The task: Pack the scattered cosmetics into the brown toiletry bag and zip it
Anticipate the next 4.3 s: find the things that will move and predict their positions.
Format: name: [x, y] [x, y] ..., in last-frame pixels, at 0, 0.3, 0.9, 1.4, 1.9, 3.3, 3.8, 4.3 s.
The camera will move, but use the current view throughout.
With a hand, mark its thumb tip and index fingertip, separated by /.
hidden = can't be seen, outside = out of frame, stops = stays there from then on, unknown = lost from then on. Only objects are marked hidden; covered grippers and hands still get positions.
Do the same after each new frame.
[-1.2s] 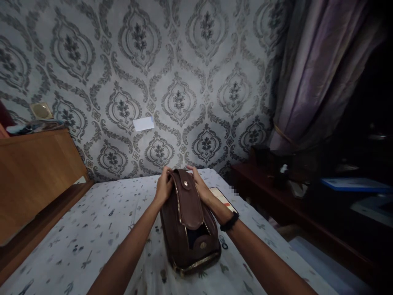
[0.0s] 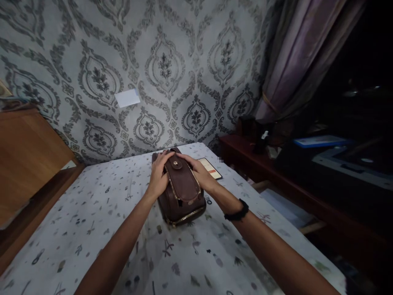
left hand: [173, 166]/[175, 153] [175, 176]/[177, 158] [186, 200]/[182, 174] [184, 199]/[183, 175] [194, 202]/[185, 178] [155, 148]/[160, 155] [160, 152]/[159, 154] [159, 146]/[157, 146]
right hand: [179, 168]/[173, 154] [181, 171]/[177, 158] [191, 175]/[183, 165] [191, 178]/[185, 166] [188, 179]/[186, 166] [177, 192]/[185, 169] stops

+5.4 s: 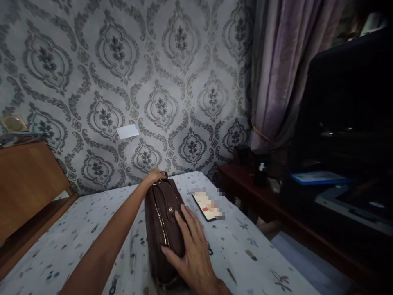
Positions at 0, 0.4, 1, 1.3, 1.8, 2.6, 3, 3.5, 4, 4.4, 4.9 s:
left hand: [168, 171]/[166, 171] [163, 167]/[162, 167] [165, 171]/[164, 174] [166, 174]/[165, 177] [153, 182]/[154, 179] [148, 185]/[151, 186] [148, 184]/[150, 188] [149, 186]/[151, 188] [155, 184]/[156, 183] stops
right hand: [165, 243]/[174, 212] [167, 241]/[172, 213] [170, 237]/[171, 213] [176, 229]/[174, 213] [164, 184]/[161, 178] [161, 193]/[161, 181] [161, 193]/[160, 179] [162, 192]/[160, 180] [164, 178]/[162, 179] [167, 174]/[165, 178] [166, 176]/[166, 182]

